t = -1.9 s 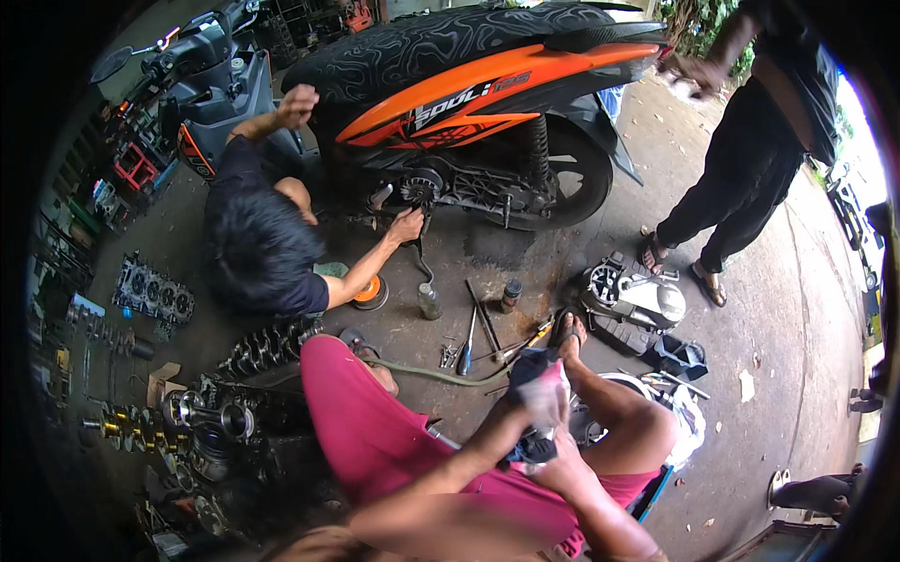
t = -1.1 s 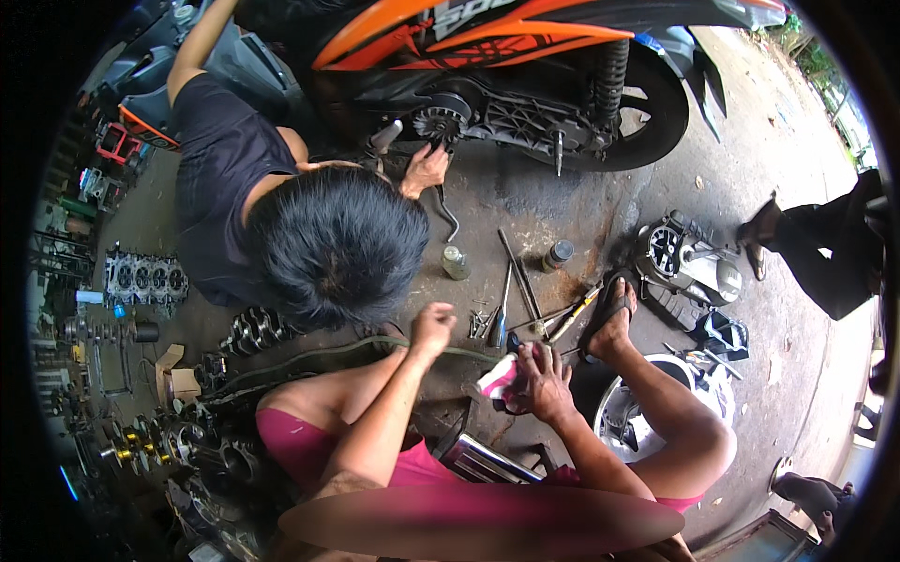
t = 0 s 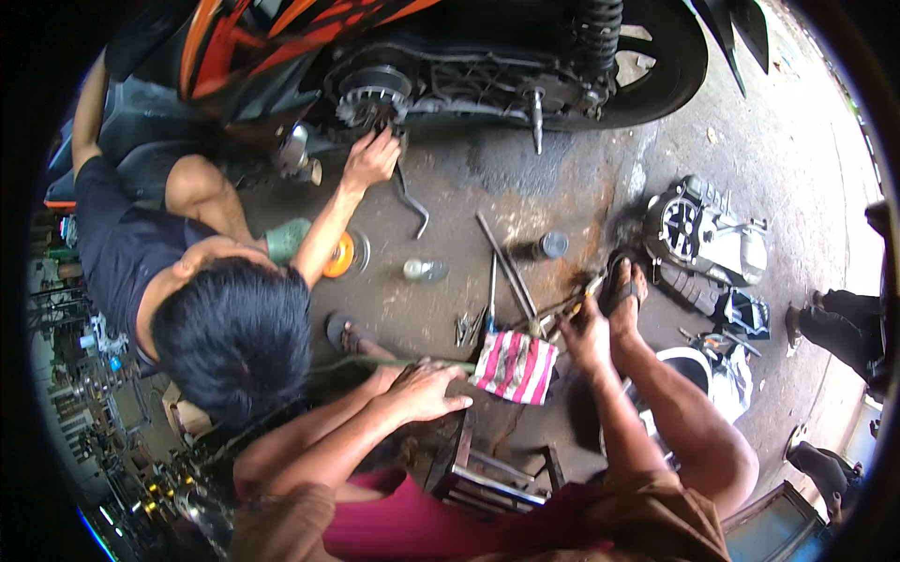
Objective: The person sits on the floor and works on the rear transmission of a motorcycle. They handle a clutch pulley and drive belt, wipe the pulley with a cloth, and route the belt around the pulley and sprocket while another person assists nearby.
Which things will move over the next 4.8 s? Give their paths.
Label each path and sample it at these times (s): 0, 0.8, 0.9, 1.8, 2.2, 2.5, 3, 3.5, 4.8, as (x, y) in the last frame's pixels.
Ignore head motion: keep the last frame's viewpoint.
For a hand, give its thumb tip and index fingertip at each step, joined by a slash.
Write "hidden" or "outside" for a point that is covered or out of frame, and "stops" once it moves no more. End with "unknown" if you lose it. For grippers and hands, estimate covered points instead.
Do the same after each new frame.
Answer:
left hand: (468, 400)/(456, 377) (424, 419)/(415, 372) (426, 410)/(419, 364) (398, 375)/(397, 335) (388, 372)/(389, 339) (363, 361)/(363, 339) (602, 313)/(608, 283) (503, 420)/(502, 389) (496, 469)/(477, 431)
right hand: (558, 313)/(569, 310) (535, 411)/(545, 399) (528, 415)/(537, 397) (695, 474)/(699, 467) (601, 482)/(605, 478) (630, 482)/(632, 482) (661, 476)/(657, 485) (658, 475)/(658, 482) (531, 464)/(536, 449)

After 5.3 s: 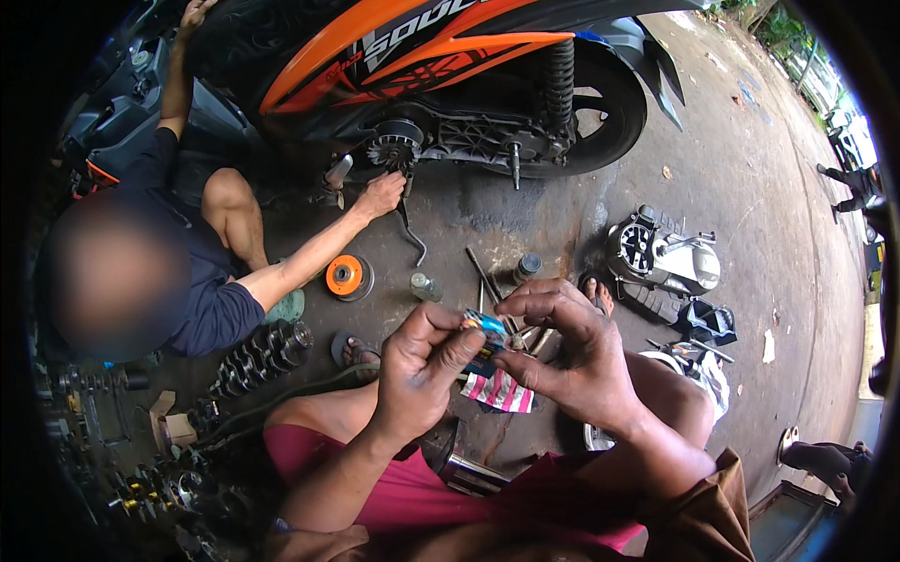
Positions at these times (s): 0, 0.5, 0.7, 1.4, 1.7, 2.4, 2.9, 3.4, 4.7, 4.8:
pink and white striped cloth: (501, 391) (501, 391) (501, 391) (501, 391) (501, 391) (501, 391) (512, 374) (510, 342) stops
small blue grease sachet: (484, 337) (478, 349) (479, 352) (488, 349) (483, 343) (470, 306) stops
left hand: (480, 338)/(473, 326) (466, 327)/(478, 314) (462, 324)/(479, 317) (480, 336)/(483, 336) (475, 340)/(469, 332) (512, 424)/(506, 399) (501, 401)/(498, 375) (602, 105)/(624, 81) (627, 95)/(640, 81) (626, 106)/(637, 93)
right hand: (505, 359)/(506, 323) (499, 362)/(493, 306) (494, 365)/(488, 308) (769, 266)/(736, 202) (684, 261)/(675, 239) (686, 280)/(677, 261) (667, 266)/(653, 245) (559, 183)/(548, 173) (506, 183)/(504, 164) (502, 183)/(500, 167)

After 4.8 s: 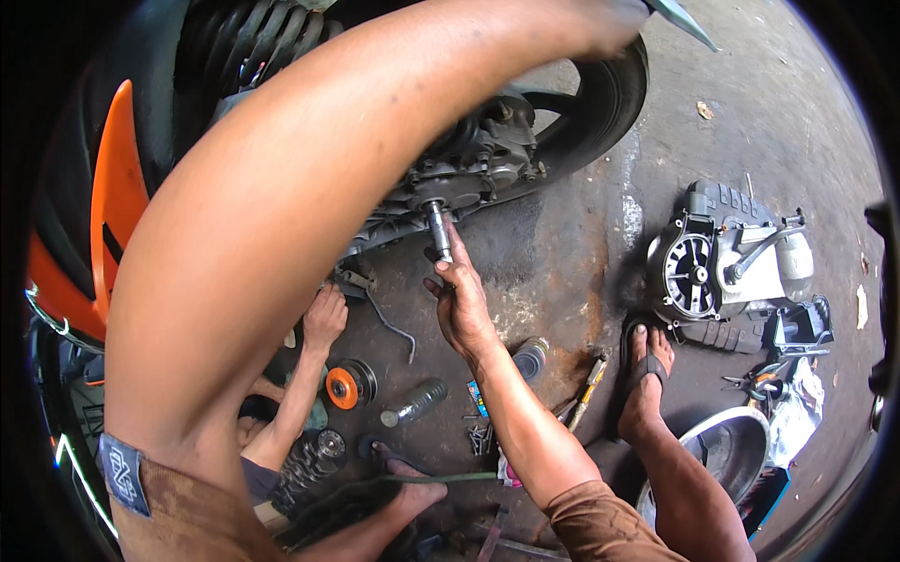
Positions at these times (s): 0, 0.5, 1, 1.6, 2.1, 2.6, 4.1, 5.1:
black scooter rear wheel: (523, 110) (521, 110) (520, 112) (522, 113) (520, 116) (518, 119) (508, 116) (504, 121)
left hand: (591, 38)/(600, 4) (586, 26)/outside (583, 26)/outside (551, 32)/(553, 13) unknown
right hand: (440, 269)/(446, 224) (429, 274)/(444, 216) (429, 274)/(452, 207) (416, 271)/(455, 208) (438, 296)/(457, 214) (450, 316)/(460, 237) (445, 332)/(462, 263) (449, 328)/(459, 266)

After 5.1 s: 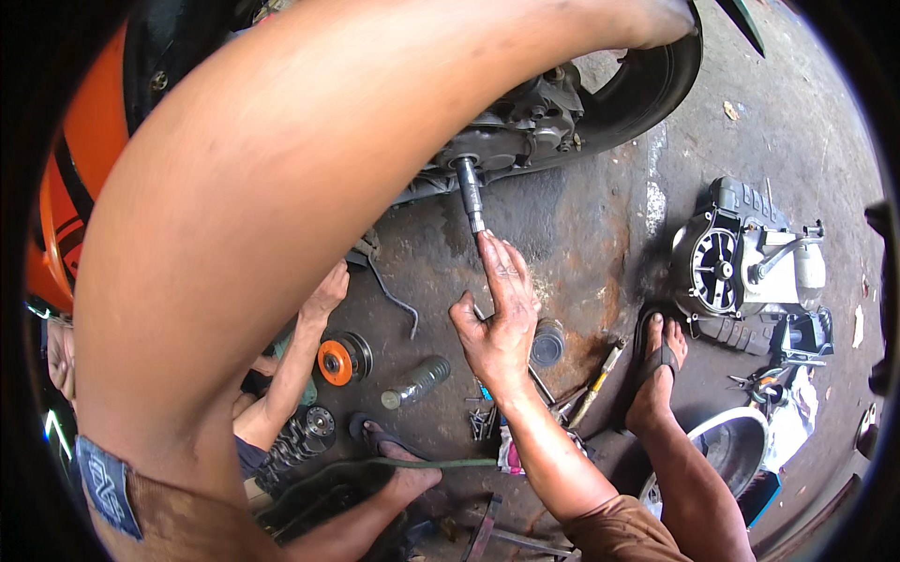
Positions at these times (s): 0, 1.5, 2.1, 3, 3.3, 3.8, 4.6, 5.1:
small blue grease sachet: (485, 391) (485, 391) (484, 376) outside outside outside (489, 381) (474, 356)
left hand: (644, 0)/outside (637, 19)/outside (424, 505)/(414, 481) outside outside outside (494, 384)/(475, 346) (450, 438)/(478, 341)
right hand: (468, 302)/(487, 234) (525, 327)/(553, 283) (491, 383)/(501, 378) outside outside outside (599, 451)/(613, 414) (677, 362)/(666, 309)

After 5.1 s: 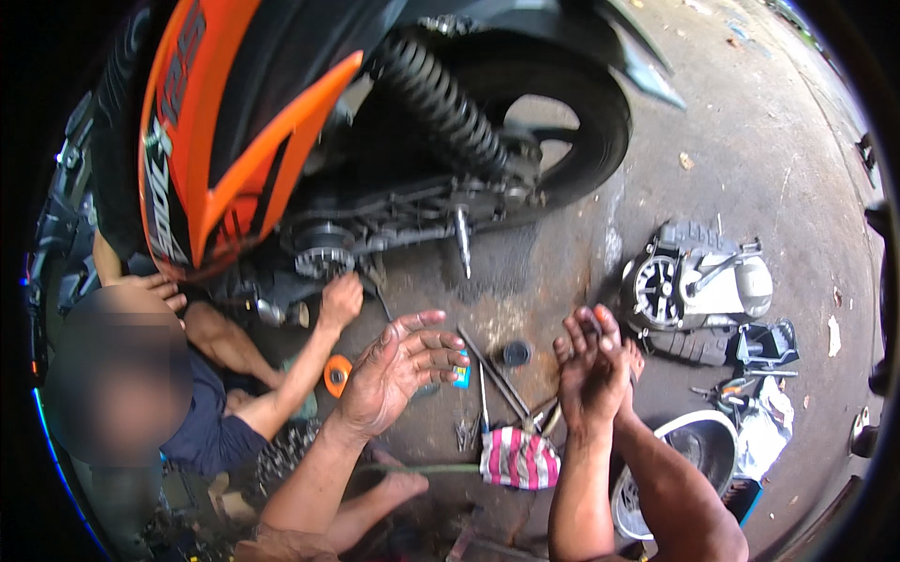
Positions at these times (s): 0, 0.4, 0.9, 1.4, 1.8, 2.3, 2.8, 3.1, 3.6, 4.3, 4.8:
black scooter rear wheel: (523, 133) (533, 136) (533, 137) (532, 144) (533, 143) (537, 149) (535, 148) (535, 150) (533, 147) (528, 110) (524, 138)
left hand: (441, 360)/(461, 312) (501, 108)/(503, 65) (545, 90)/(558, 34) (545, 79)/(561, 34) (589, 87)/(599, 55) (579, 83)/(587, 53) (589, 92)/(599, 63) (571, 88)/(580, 60) (562, 94)/(572, 70) (558, 127)/(574, 116) (565, 83)/(573, 62)
right hand: (608, 343)/(600, 309) (562, 299)/(559, 265) (466, 294)/(470, 262) (460, 303)/(472, 266) (463, 301)/(473, 268) (459, 304)/(472, 268) (448, 286)/(471, 247) (444, 275)/(469, 237) (441, 263)/(467, 223) (479, 285)/(506, 249) (467, 265)/(476, 269)

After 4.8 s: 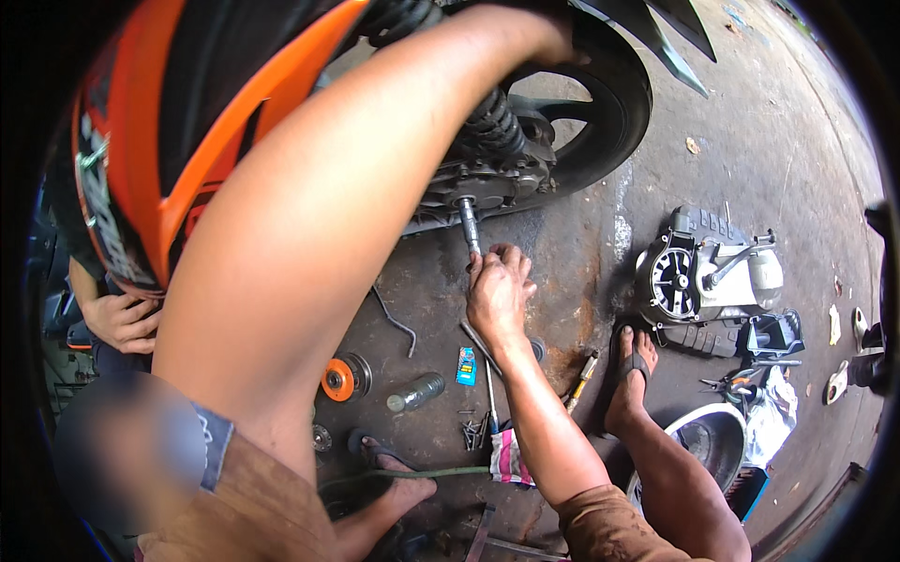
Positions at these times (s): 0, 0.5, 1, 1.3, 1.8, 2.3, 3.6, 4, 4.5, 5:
pink and white striped cloth: (509, 458) (509, 458) (509, 458) (509, 458) (509, 458) (509, 458) (509, 458) (521, 465) (505, 502) (428, 551)
black scooter rear wheel: (540, 119) (547, 139) (546, 130) (553, 131) (550, 131) (553, 134) (539, 120) stops
left hand: (590, 60)/(597, 38) (633, 106)/(628, 108) (592, 82)/(585, 81) (640, 99)/(636, 96) (597, 87)/(594, 80) (599, 85)/(596, 75) (662, 172)/(674, 153) (402, 463)/(396, 433) (456, 491)/(463, 480) (438, 479)/(461, 476)
right hand: (474, 259)/(483, 263) (462, 265)/(474, 268) (455, 222)/(471, 233) (450, 211)/(455, 209) (459, 242)/(468, 255) (453, 228)/(462, 239) (465, 251)/(459, 225) (519, 457)/(524, 443) (518, 477)/(515, 467) (473, 548)/(459, 528)

